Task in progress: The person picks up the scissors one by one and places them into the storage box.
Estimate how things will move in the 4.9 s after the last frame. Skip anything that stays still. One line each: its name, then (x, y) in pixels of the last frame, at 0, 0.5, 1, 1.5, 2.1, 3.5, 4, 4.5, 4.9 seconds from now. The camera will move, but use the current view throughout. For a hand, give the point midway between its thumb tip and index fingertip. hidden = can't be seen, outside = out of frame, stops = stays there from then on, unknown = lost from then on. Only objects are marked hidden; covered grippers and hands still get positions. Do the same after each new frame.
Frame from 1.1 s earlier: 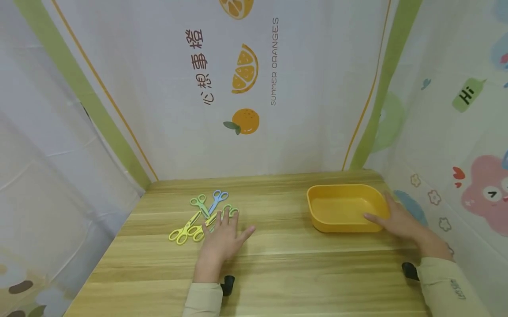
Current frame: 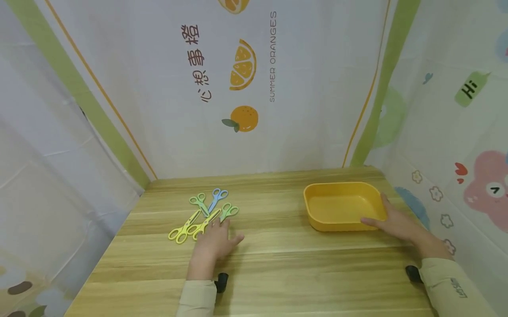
green scissors: (225, 214) (225, 214) (225, 214) (230, 210) (234, 212) (235, 236) (227, 224) (237, 222) (237, 222)
left hand: (231, 227) (227, 227) (223, 225) (230, 220) (237, 224) (248, 245) (239, 241) (240, 231) (240, 233)

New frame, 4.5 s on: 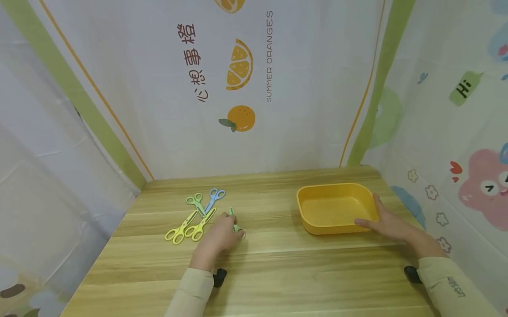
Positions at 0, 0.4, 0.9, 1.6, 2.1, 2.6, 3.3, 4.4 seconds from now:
green scissors: (234, 222) (234, 222) (234, 224) (233, 224) (236, 221) (251, 205) (285, 188) hidden
left hand: (237, 231) (237, 233) (232, 240) (231, 239) (232, 234) (247, 218) (282, 199) (315, 212)

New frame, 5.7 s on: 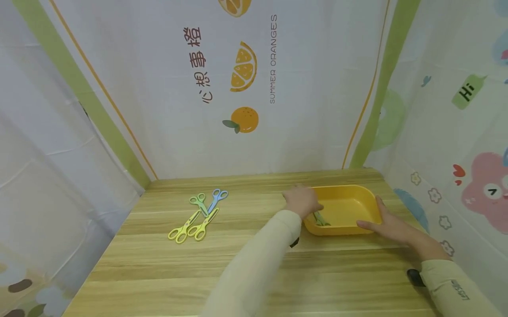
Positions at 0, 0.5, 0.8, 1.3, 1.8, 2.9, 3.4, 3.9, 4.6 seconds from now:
left hand: (314, 204) (272, 177) (246, 173) (209, 200) (196, 226) (195, 239) (197, 238) (198, 238) (206, 237)

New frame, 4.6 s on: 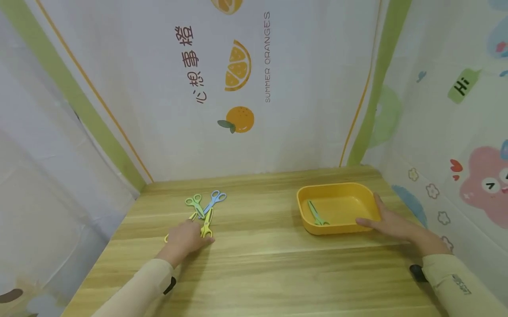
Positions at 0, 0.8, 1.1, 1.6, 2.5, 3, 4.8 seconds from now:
yellow scissors: (206, 226) (226, 210) (246, 201) (283, 188) hidden hidden hidden
left hand: (203, 239) (220, 218) (240, 208) (278, 196) (317, 196) (318, 203) (342, 220)

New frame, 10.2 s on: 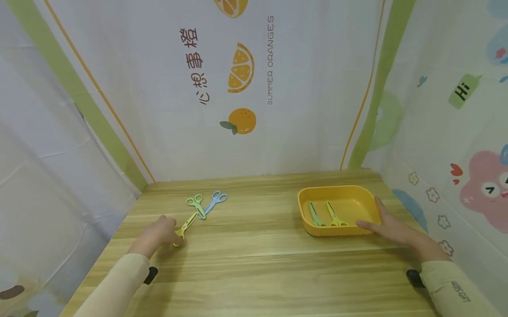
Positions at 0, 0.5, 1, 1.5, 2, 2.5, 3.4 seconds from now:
yellow scissors: (183, 229) (183, 229) (187, 233) (207, 217) (231, 201) (244, 194) hidden
left hand: (175, 236) (173, 244) (181, 245) (198, 222) (222, 209) (238, 196) (303, 182)

